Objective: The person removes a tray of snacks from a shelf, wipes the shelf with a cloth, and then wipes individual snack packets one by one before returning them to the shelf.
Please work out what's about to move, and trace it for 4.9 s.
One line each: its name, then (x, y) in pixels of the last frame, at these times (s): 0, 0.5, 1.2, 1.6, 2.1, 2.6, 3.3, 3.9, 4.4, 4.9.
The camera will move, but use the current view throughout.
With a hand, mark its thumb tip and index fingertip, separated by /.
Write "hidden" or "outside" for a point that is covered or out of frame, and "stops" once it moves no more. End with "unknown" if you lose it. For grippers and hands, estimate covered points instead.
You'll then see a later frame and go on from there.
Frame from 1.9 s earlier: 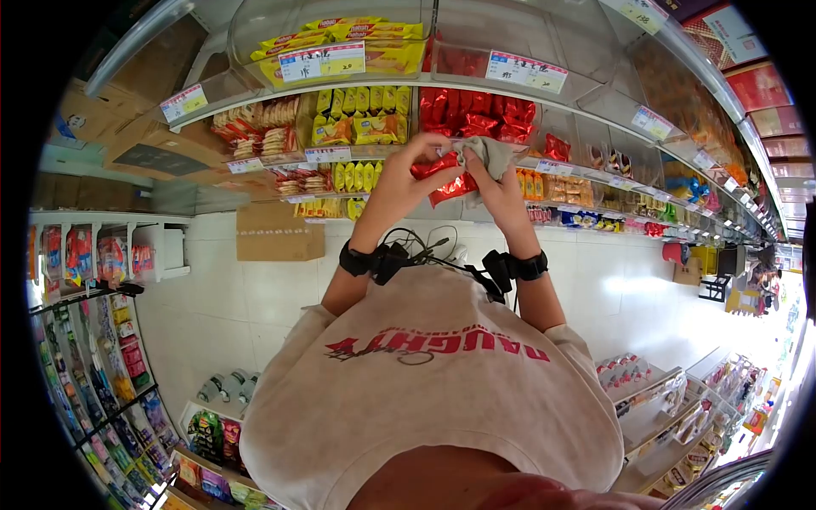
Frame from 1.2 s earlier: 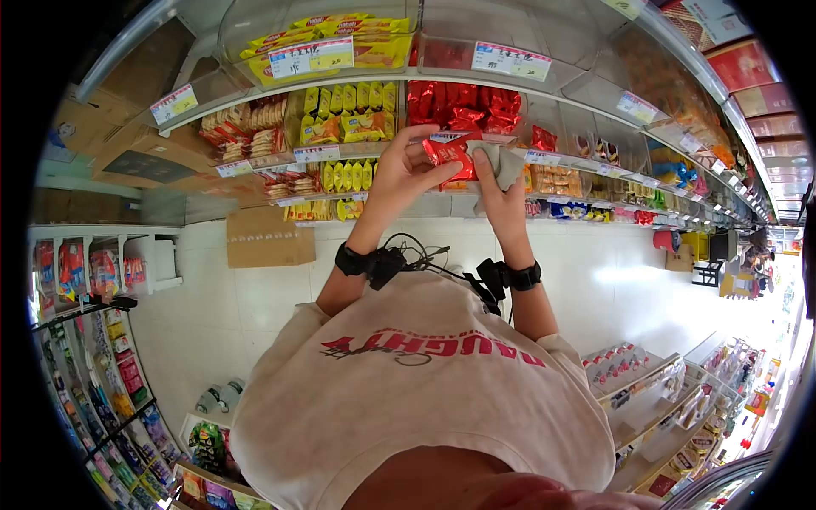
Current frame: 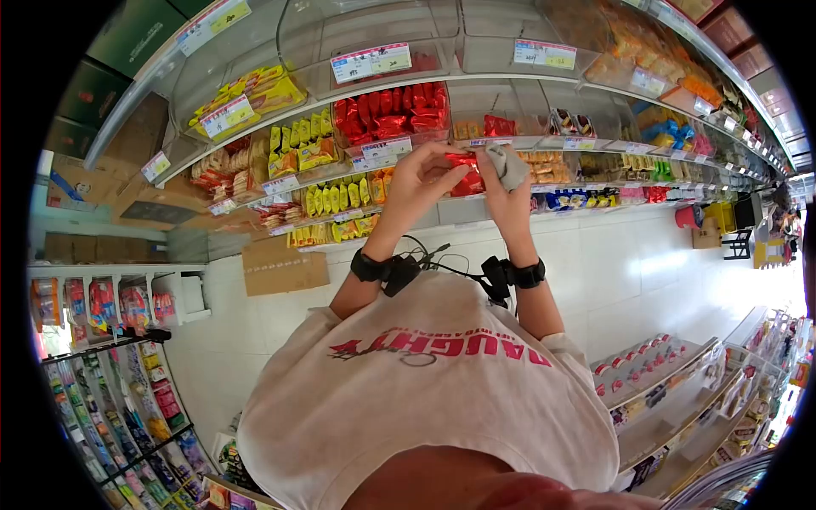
grey cloth: (506, 164) (519, 163) (528, 176) (513, 181) (521, 185) (497, 186) (546, 206) (539, 193) (459, 222) (379, 210)
red foil snack packets: (464, 173) (465, 170) (465, 176) (465, 190) (475, 183) (475, 189) (527, 180) (510, 214) (422, 226) (354, 215)
left hand: (463, 170)/(461, 156) (458, 166)/(458, 147) (468, 173)/(469, 154) (476, 180)/(473, 160) (483, 175)/(482, 171) (490, 191)/(492, 179) (519, 202)/(509, 177) (497, 218)/(494, 199) (420, 213)/(423, 195) (364, 217)/(370, 214)
right hand: (482, 157)/(478, 157) (516, 147)/(506, 140) (511, 160)/(508, 156) (491, 173)/(489, 170) (506, 173)/(512, 167) (499, 175)/(485, 165) (547, 186)/(536, 182) (546, 192)/(534, 183) (444, 211)/(438, 202) (366, 213)/(364, 199)

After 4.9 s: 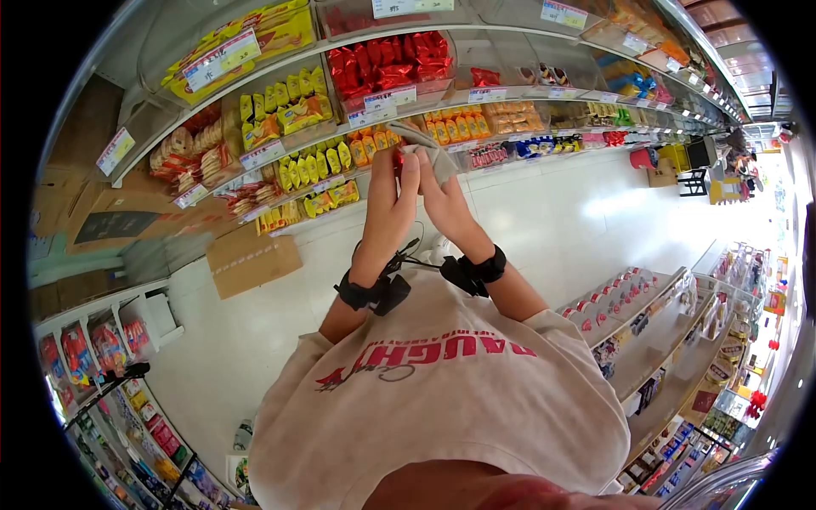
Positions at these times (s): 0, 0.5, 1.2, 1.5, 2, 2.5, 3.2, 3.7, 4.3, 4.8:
grey cloth: (427, 153) (434, 154) (372, 185) (386, 166) (462, 130) (536, 104) (525, 71) (530, 81) (453, 79) (438, 88)
red foil snack packets: (402, 159) (393, 162) (404, 149) (408, 144) (415, 136) (493, 89) (484, 59) (489, 73) stops
left hand: (418, 160)/(414, 159) (378, 158)/(369, 148) (335, 148)/(371, 159) (359, 154)/(384, 163) (431, 128)/(428, 126) (508, 81)/(505, 83) (502, 57)/(492, 57) (567, 68)/(564, 56) (578, 178)/(633, 95) (509, 170)/(497, 139)
right hand: (417, 155)/(403, 144) (408, 152)/(404, 140) (354, 189)/(347, 150) (371, 173)/(366, 144) (447, 124)/(436, 113) (526, 95)/(519, 89) (520, 69)/(512, 62) (532, 67)/(519, 68) (448, 64)/(434, 68) (436, 72)/(426, 76)

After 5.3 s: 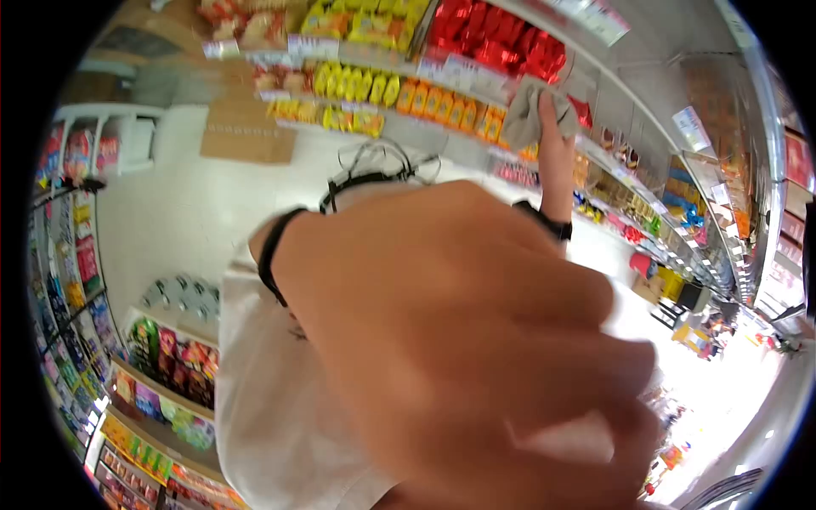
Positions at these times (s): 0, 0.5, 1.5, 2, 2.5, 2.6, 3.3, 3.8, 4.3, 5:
grey cloth: (538, 112) (511, 83) (547, 102) (505, 102) (526, 102) (483, 111) (586, 193) (611, 220) (621, 226) (618, 219)
red foil snack packets: hidden (488, 57) (501, 103) (450, 109) (452, 105) (451, 106) (553, 193) (586, 205) (599, 214) (580, 183)
left hand: (552, 354)/(566, 355) (481, 68)/(480, 52) (519, 110)/(499, 93) (469, 119)/(462, 105) (441, 85)/(442, 101) (450, 93)/(442, 103) (575, 182)/(560, 173) (600, 197)/(590, 183) (586, 224)/(593, 203) (573, 199)/(569, 169)
right hand: (548, 96)/(534, 93) (505, 84)/(520, 72) (536, 84)/(530, 77) (482, 89)/(484, 84) (519, 89)/(513, 81) (466, 95)/(471, 87) (582, 176)/(570, 167) (609, 208)/(608, 191) (623, 213)/(613, 198) (619, 202)/(619, 184)

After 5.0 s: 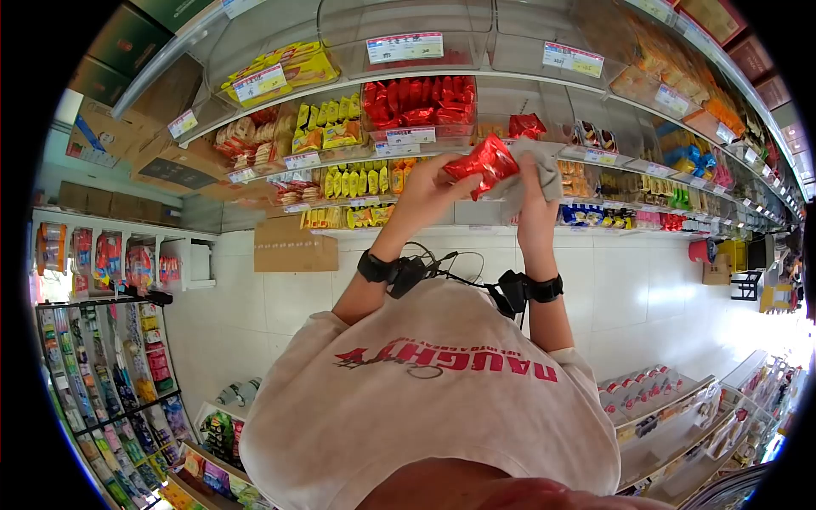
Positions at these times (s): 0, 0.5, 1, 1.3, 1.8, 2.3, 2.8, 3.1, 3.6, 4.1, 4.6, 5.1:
grey cloth: (537, 175) (525, 175) (496, 176) (488, 171) (453, 187) (399, 196) (425, 177) (517, 148) (566, 142) (551, 131) (543, 122) (421, 125)
red foil snack packets: (483, 166) (487, 179) (481, 147) (470, 168) (435, 160) (386, 206) (414, 168) (481, 148) (522, 133) (521, 118) (491, 128) (491, 128)
left hand: (479, 180)/(473, 161) (484, 198)/(483, 179) (468, 177)/(466, 145) (467, 182)/(466, 156) (418, 166)/(424, 162) (368, 192)/(371, 191) (394, 141)/(419, 160) (496, 136)/(497, 149) (541, 127)/(537, 126) (540, 119)/(535, 114) (516, 126)/(514, 126) (405, 128)/(411, 107)
right hand: (521, 159)/(520, 147) (530, 154)/(510, 143) (487, 158)/(484, 145) (492, 163)/(474, 151) (437, 172)/(440, 160) (387, 172)/(385, 171) (420, 177)/(422, 150) (502, 144)/(508, 123) (558, 131)/(555, 133) (547, 131)/(552, 114) (537, 120)/(536, 109) (413, 127)/(414, 108)

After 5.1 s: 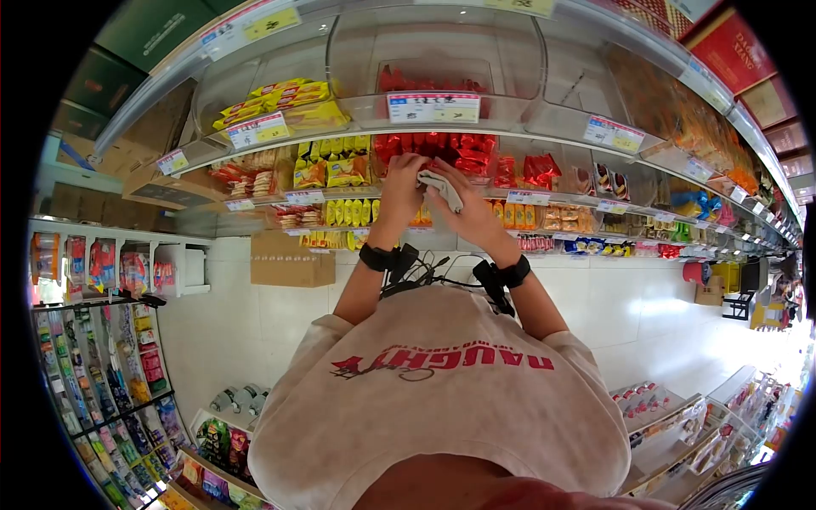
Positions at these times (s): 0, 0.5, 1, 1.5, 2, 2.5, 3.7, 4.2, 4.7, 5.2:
grey cloth: (441, 190) (459, 185) (457, 208) (509, 218) (565, 242) (553, 267) (456, 256) (446, 265) (504, 265) (520, 270)
red foil snack packets: hidden (420, 167) (420, 201) (459, 226) (517, 239) (538, 252) (425, 259) (410, 259) (474, 251) (502, 237)
left hand: (420, 180)/(428, 158) (420, 172)/(421, 157) (418, 195)/(423, 182) (467, 226)/(474, 195) (511, 231)/(512, 223) (539, 257)/(538, 252) (426, 264)/(427, 260) (416, 245)/(420, 250) (484, 245)/(483, 250) (485, 233)/(486, 222)
right hand: (433, 192)/(434, 167) (456, 175)/(458, 159) (446, 186)/(443, 188) (507, 205)/(502, 192) (554, 229)/(548, 218) (554, 250)/(541, 245) (444, 239)/(442, 240) (438, 253)/(439, 239) (500, 254)/(498, 247) (511, 276)/(530, 244)

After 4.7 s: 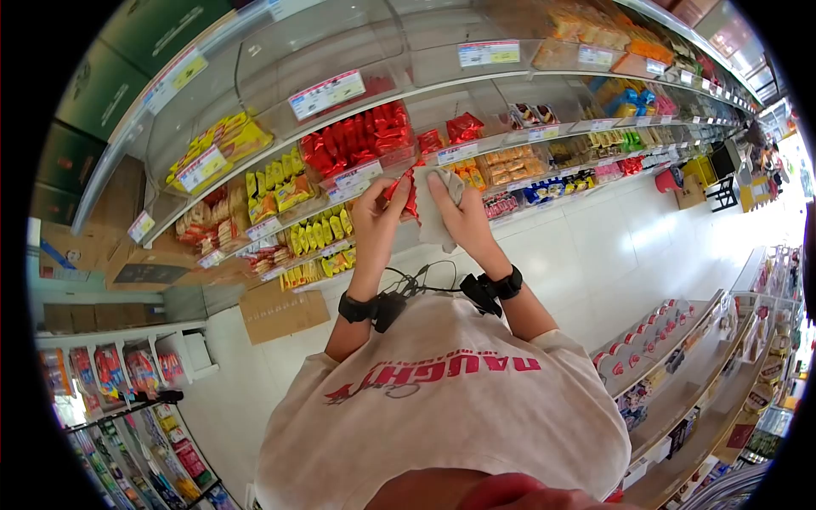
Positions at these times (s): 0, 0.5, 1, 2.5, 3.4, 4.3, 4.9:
grey cloth: (437, 199) (447, 191) (412, 174) (442, 208) (526, 199) (481, 196) (436, 177)
red foil snack packets: (403, 195) (421, 172) (407, 195) (411, 208) (497, 189) (439, 176) (395, 186)
left hand: (406, 183)/(410, 191) (408, 178)/(407, 169) (411, 209)/(409, 198) (391, 205)/(410, 203) (506, 194)/(499, 185) (452, 175)/(451, 159) (400, 186)/(399, 168)
right hand: (427, 188)/(427, 187) (444, 202)/(441, 161) (409, 172)/(402, 170) (442, 209)/(440, 182) (522, 209)/(517, 177) (471, 187)/(472, 180) (420, 177)/(415, 167)

